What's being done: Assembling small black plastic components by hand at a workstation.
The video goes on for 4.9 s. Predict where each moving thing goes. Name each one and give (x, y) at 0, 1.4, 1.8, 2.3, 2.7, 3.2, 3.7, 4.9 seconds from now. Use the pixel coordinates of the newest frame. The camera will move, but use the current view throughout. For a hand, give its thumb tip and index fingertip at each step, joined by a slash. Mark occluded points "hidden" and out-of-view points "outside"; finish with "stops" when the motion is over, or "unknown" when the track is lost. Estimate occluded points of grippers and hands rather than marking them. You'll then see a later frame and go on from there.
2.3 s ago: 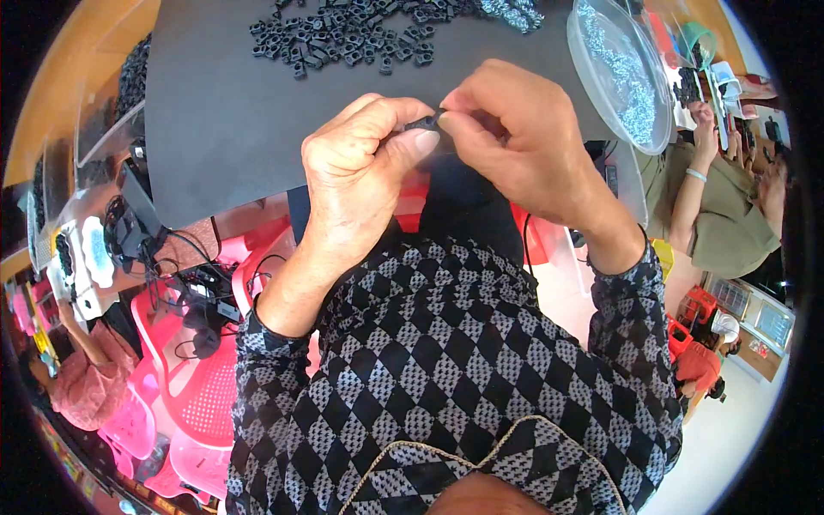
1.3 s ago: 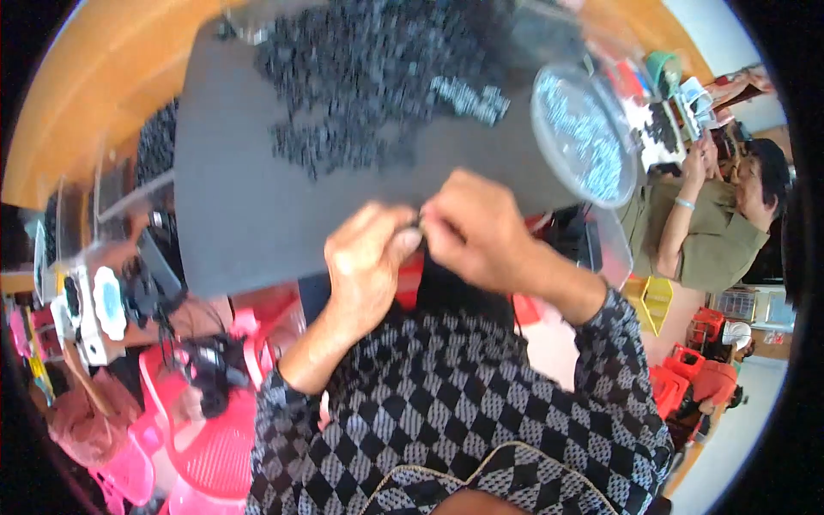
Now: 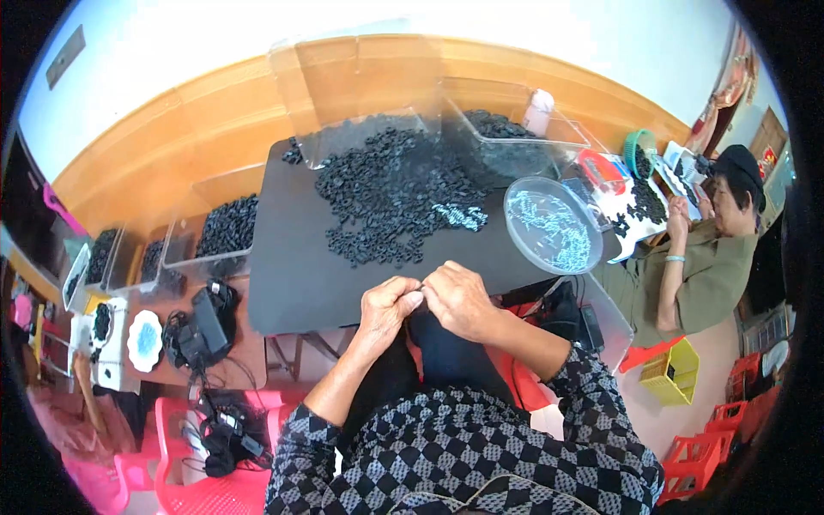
right hand: (428, 292)/(435, 292) (429, 281)/(427, 277) stops

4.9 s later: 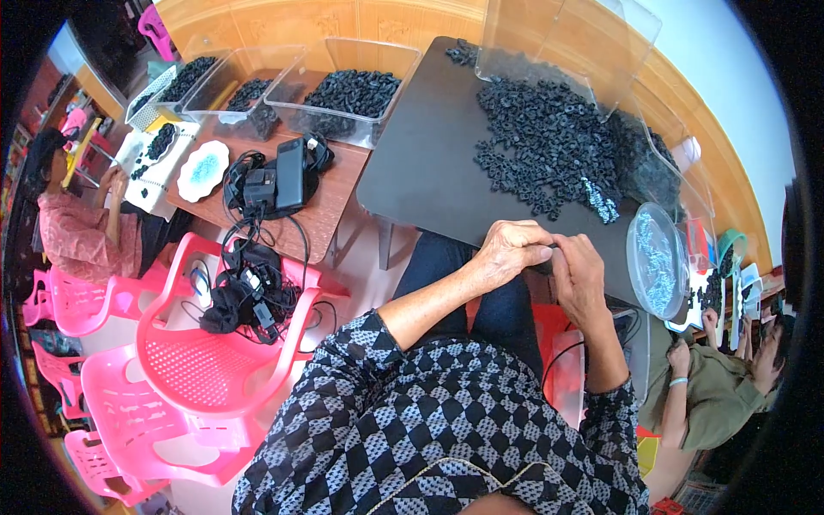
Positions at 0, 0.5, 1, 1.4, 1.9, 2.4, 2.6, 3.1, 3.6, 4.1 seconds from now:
left hand: (547, 252)/(551, 243) (514, 256)/(518, 245) (517, 251)/(498, 247) (535, 265)/(510, 254) (527, 269)/(516, 262) (532, 276)/(518, 265) stops
right hand: (558, 254)/(555, 238) (520, 263)/(528, 260) (503, 263)/(510, 258) (501, 279)/(515, 273) (508, 282)/(517, 276) (498, 289)/(512, 279) (497, 291)/(513, 279) (497, 290)/(514, 278) (503, 278)/(514, 276) (499, 284)/(514, 274)

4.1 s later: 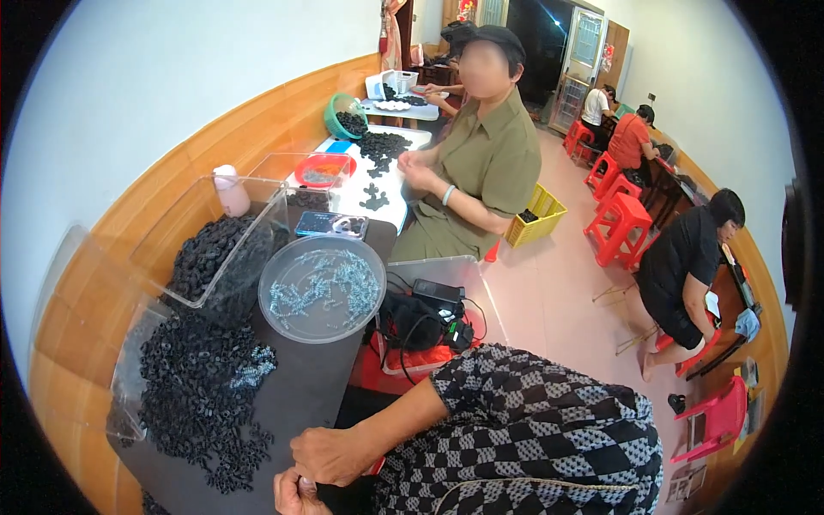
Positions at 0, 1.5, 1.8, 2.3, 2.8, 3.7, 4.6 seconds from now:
right hand: (323, 477)/(314, 465) (319, 482)/(304, 471) (319, 489)/(304, 479) (303, 460)/(292, 458) (299, 463)/(290, 460) stops

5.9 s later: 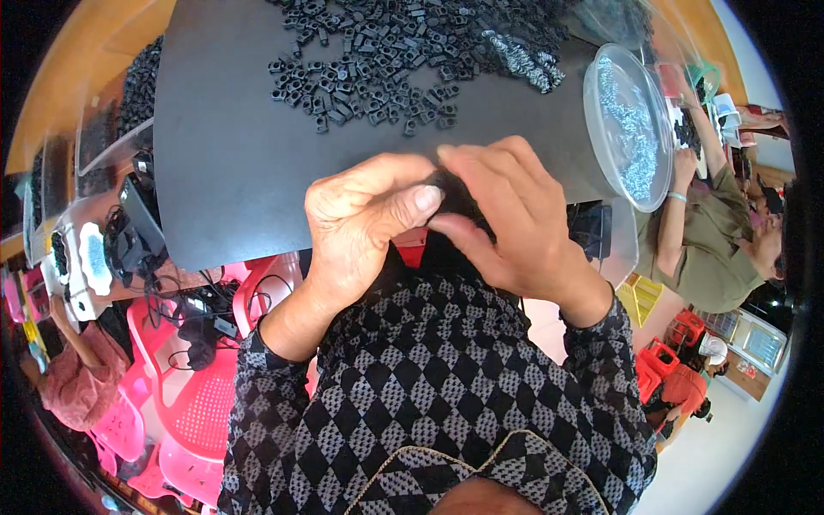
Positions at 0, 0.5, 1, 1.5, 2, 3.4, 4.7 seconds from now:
left hand: (433, 189)/(432, 177) (435, 182)/(437, 157) (451, 190)/(453, 169) (452, 196)/(453, 175) (451, 190)/(444, 171) (439, 193)/(438, 173) (444, 208)/(443, 181)
right hand: (446, 208)/(451, 159) (437, 189)/(440, 128) (452, 202)/(458, 145) (440, 213)/(455, 151) (465, 183)/(482, 178) (464, 192)/(472, 182) (465, 204)/(477, 195)

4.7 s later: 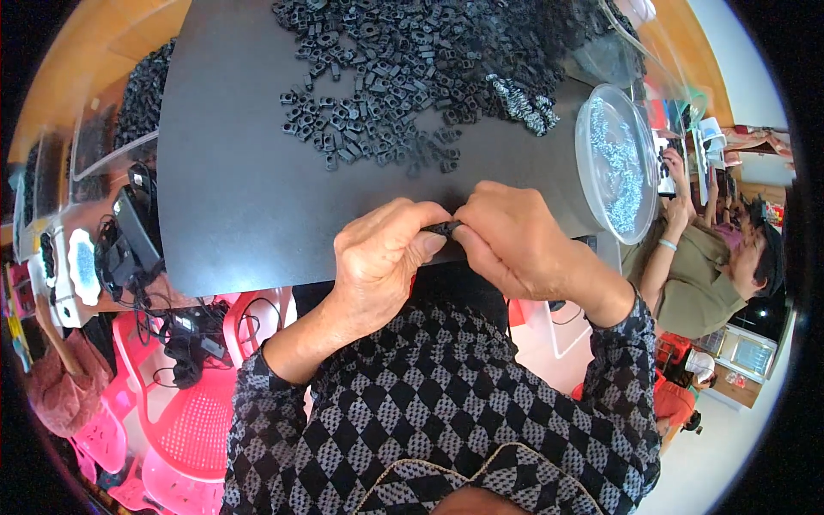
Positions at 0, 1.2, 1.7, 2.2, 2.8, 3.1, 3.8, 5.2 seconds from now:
black plastic buckle housing: (440, 228) (445, 227) (444, 220) (444, 213) (447, 211) (453, 218) (568, 99) hidden
left hand: (440, 242)/(441, 218) (434, 234)/(442, 218) (437, 241)/(445, 226) (437, 226)/(439, 204) (445, 217)/(453, 212) (439, 221)/(445, 214) (422, 197)/(424, 172) (436, 221)/(438, 193)
right hand: (460, 239)/(471, 232) (475, 251)/(480, 237) (478, 258)/(486, 243) (467, 244)/(466, 212) (443, 229)/(465, 210) (449, 228)/(465, 194) (558, 115)/(578, 84) (450, 212)/(443, 204)

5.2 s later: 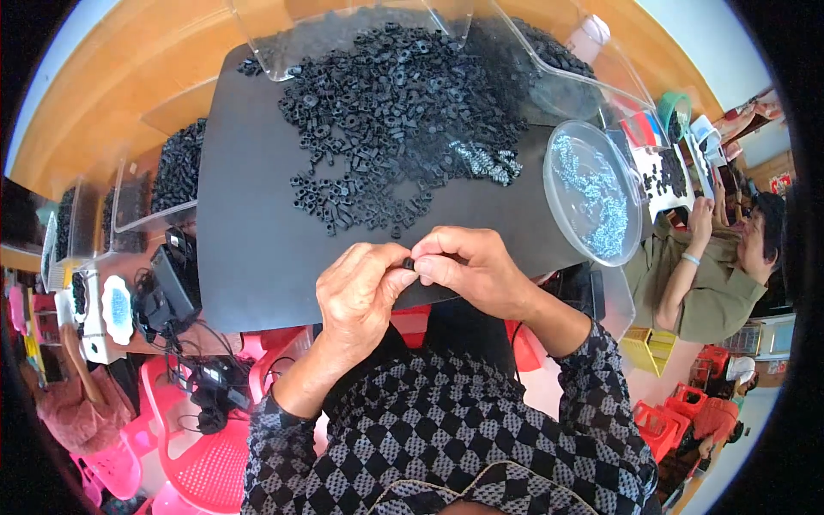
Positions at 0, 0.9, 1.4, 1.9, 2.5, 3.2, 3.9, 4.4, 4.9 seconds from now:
small black plastic insert: (409, 263) (451, 205) stops
left hand: (411, 275)/(407, 252) (330, 133)/(347, 115) (341, 127)/(353, 115) (337, 108)/(349, 103) (439, 246)/(443, 230) (438, 256)/(443, 247) (440, 257)/(445, 250) (434, 246)/(440, 234) (439, 216)/(451, 198)
right hand: (421, 266)/(418, 260) (458, 214)/(463, 205) (460, 218)/(463, 208) (504, 193)/(508, 187) (495, 181)/(497, 173) (501, 183)/(504, 172) (494, 193)/(503, 189) (495, 194)/(503, 189) (494, 202)/(501, 199)

